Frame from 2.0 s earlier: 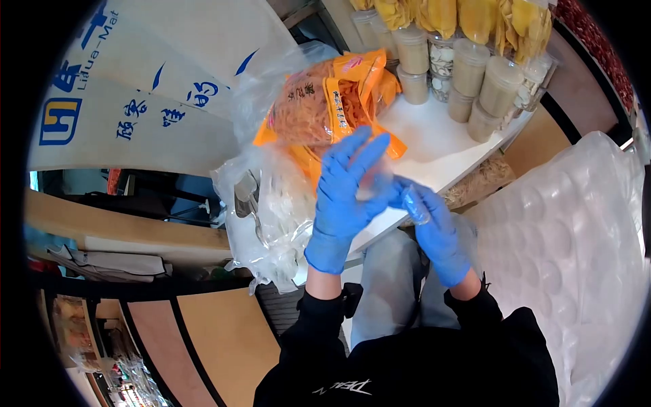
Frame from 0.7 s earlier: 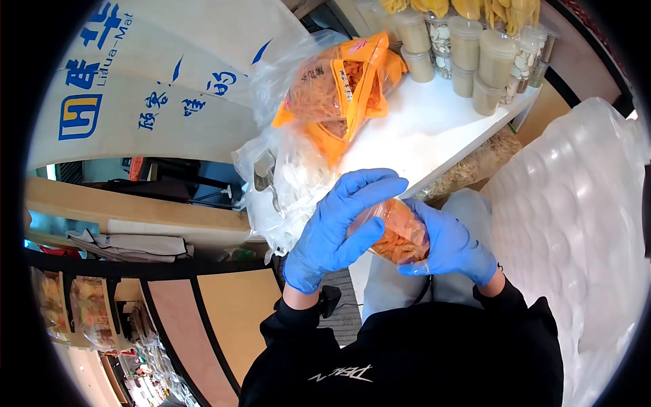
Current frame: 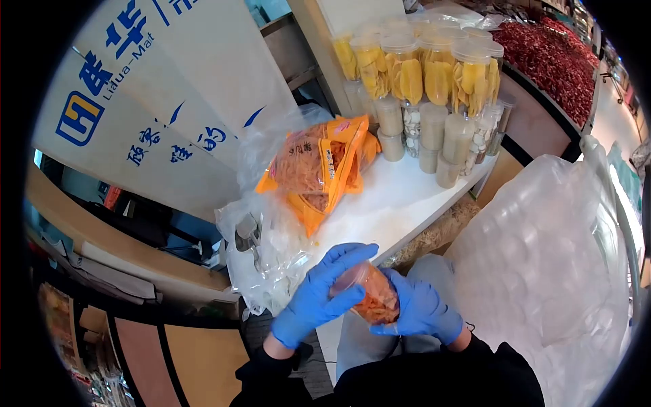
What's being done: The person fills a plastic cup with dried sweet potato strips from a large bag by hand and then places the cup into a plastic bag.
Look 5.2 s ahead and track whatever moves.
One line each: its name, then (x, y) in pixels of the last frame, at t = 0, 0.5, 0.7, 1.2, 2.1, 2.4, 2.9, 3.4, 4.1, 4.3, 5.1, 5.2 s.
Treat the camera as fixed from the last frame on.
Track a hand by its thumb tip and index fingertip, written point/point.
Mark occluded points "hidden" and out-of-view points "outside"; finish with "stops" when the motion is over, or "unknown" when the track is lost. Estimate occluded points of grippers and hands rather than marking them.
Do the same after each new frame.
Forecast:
lidded clear jar full of sweet potato strips: (370, 293) (401, 339) (392, 305) (424, 229) (403, 147) stops
clear plastic cup: hidden hidden hidden hidden hidden hidden hidden hidden outside (325, 313) (305, 225) (297, 223)
clear round plastic lid: hidden hidden hidden hidden hidden hidden hidden hidden (401, 371) (382, 240) hidden hidden
left hand: (362, 291)/(372, 256) (379, 305)/(400, 289) (384, 279)/(393, 250) (431, 221)/(425, 193) (417, 181)/(412, 173) (422, 227)/(423, 210) (435, 278)/(441, 254) (477, 382)/(466, 336) (415, 368)/(439, 296) (366, 337)/(385, 282) (364, 236)/(327, 210) (344, 232)/(323, 211)
right hand: (375, 327)/(383, 270) (381, 332)/(365, 319) (405, 322)/(379, 293) (416, 266)/(430, 226) (486, 364)/(482, 343) (617, 338)/(616, 325) (596, 289)/(606, 281) outside/(565, 393) (448, 398)/(385, 350) (388, 259)/(383, 224) (338, 164)/(332, 159) (334, 164)/(325, 157)

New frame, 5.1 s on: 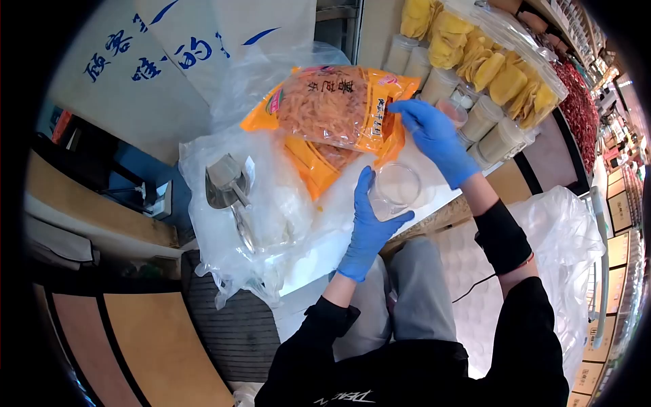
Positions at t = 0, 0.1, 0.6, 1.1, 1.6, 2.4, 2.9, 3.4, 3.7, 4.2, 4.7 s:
clear plastic cup: (394, 190) (397, 187) (389, 174) stops
left hand: (407, 211)/(367, 170) (394, 203)/(363, 170) (347, 141)/(358, 143) (348, 142)/(358, 142) (371, 150)/(379, 159) (324, 129)/(305, 127) (339, 137)/(328, 131) (350, 149)/(356, 144) (358, 146)/(367, 139) (378, 147)/(371, 138) (374, 146)/(373, 141)
right hand: (402, 120)/(395, 112) (390, 118)/(381, 106) (366, 142)/(350, 113) (358, 147)/(347, 113) (367, 132)/(356, 108) (366, 141)/(351, 114) (371, 152)/(359, 126) (369, 145)/(359, 124) (369, 143)/(358, 123) (373, 146)/(359, 124) (424, 129)/(418, 124)

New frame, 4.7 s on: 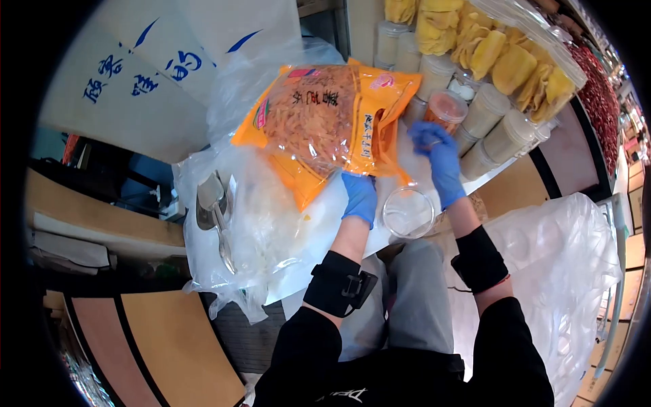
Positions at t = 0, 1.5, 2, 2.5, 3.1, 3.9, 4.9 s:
clear plastic cup: (407, 212) (407, 212) (407, 212) (407, 212) (407, 212) (364, 261) (333, 231)
large orange bag of sweet potato strips: (323, 117) (321, 132) (320, 131) (330, 142) stops
few small sweet potato pieces: hidden hidden hidden hidden (444, 216) (374, 257) (329, 236)
left hand: (361, 151)/(361, 144) (366, 185)/(370, 178) (325, 187)/(336, 175) (335, 205)/(356, 198) (378, 282)/(400, 263) (382, 283)/(336, 245) (355, 248)/(305, 221)
right hand: (412, 131)/(406, 124) (390, 147)/(394, 155) (372, 158)/(373, 157) (397, 184)/(396, 192) (442, 203)/(432, 213) (367, 265)/(369, 249) (343, 229)/(329, 221)

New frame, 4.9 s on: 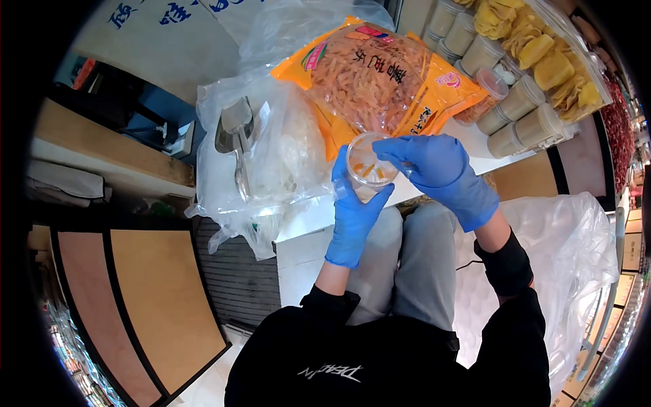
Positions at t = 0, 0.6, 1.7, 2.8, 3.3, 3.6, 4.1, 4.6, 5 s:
clear plastic cup: (370, 168) (400, 186) (410, 168) (433, 184) (359, 155) stops
large orange bag of sweet potato strips: (374, 81) (376, 82) (382, 81) (385, 85) (387, 86) (387, 82) (380, 81) stops
few small sweet potato pieces: (368, 171) (396, 189) (410, 172) (432, 192) (355, 168) stops
left hand: (392, 188)/(346, 151) (397, 211)/(357, 173) (424, 188)/(374, 154) (435, 201)/(403, 166) (383, 233)/(364, 210) (420, 175)/(426, 177) (406, 151)/(412, 163) (408, 151)/(414, 156) (407, 152)/(415, 154)
right hand: (394, 159)/(382, 148) (422, 157)/(419, 134) (510, 110)/(489, 104) (509, 114)/(494, 116) (515, 118)/(501, 121) (512, 117)/(502, 128) (561, 123)/(556, 114) (478, 163)/(470, 146) (441, 116)/(458, 97)

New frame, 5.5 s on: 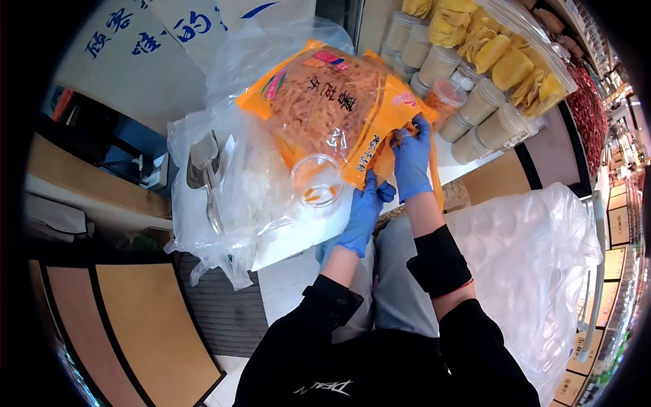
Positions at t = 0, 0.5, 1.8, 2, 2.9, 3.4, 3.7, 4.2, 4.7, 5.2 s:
clear plastic cup: (317, 183) (317, 183) (317, 183) (317, 183) (317, 183) (317, 183) (317, 183) (323, 196) (333, 181) (341, 193)
handful of long sweet potato strips: hidden (389, 145) (421, 134) (426, 131) (445, 130) (368, 130) (328, 165) (329, 180) (331, 191) (336, 201)
left hand: (370, 170)/(377, 169) (370, 172)/(374, 169) (395, 177)/(404, 170) (390, 163)/(398, 157) (379, 163)/(396, 147) (378, 221)/(376, 196) (333, 218)/(279, 174) (338, 201)/(283, 159) (354, 193)/(301, 162) (364, 205)/(309, 176)
right hand: (396, 128)/(409, 116) (392, 131)/(403, 119) (420, 122)/(422, 116) (429, 126)/(426, 118) (467, 121)/(450, 110) (381, 115)/(377, 98) (321, 173)/(314, 152) (313, 188)/(313, 182) (321, 192)/(321, 187) (354, 196)/(348, 202)

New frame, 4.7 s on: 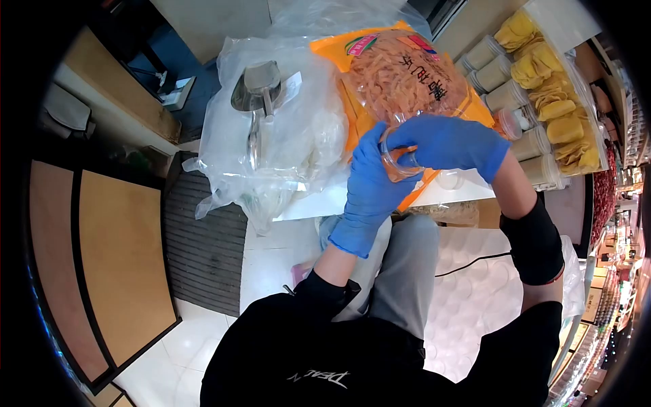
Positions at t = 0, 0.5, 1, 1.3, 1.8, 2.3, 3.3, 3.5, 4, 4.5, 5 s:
clear plastic cup: (401, 158) (407, 172) (411, 174) (411, 174) (415, 178) (447, 203) (472, 181) (473, 175) (470, 184) (400, 240) (395, 231)
handful of long sweet potato strips: (399, 166) (404, 178) (405, 176) (407, 180) (410, 184) (441, 206) hidden hidden (463, 187) (393, 241) (389, 233)
small bunch of sweet potato strips: hidden hidden hidden hidden hidden (476, 133) (472, 177) (478, 173) (469, 183) (399, 235) (396, 226)
single curved sweet potato strip: hidden hidden (370, 152) (370, 152) (370, 152) (370, 152) (370, 152) (370, 152) (370, 152) (385, 149) (404, 147)
left hand: (420, 177)/(380, 127) (427, 191)/(386, 143) (428, 194)/(395, 144) (428, 195)/(398, 146) (432, 198)/(403, 149) (451, 221)/(438, 174) (481, 196)/(467, 153) (487, 198)/(467, 150) (473, 205)/(460, 155) (407, 263)/(394, 202) (403, 254)/(386, 197)
right hand: (401, 163)/(397, 158) (433, 179)/(422, 183) (491, 170)/(489, 156) (465, 136)/(478, 125) (453, 129)/(464, 119) (466, 131)/(470, 115) (481, 183)/(473, 178) (486, 184)/(470, 170) (505, 146)/(500, 148) (377, 166)/(369, 160) (412, 153)/(415, 149)

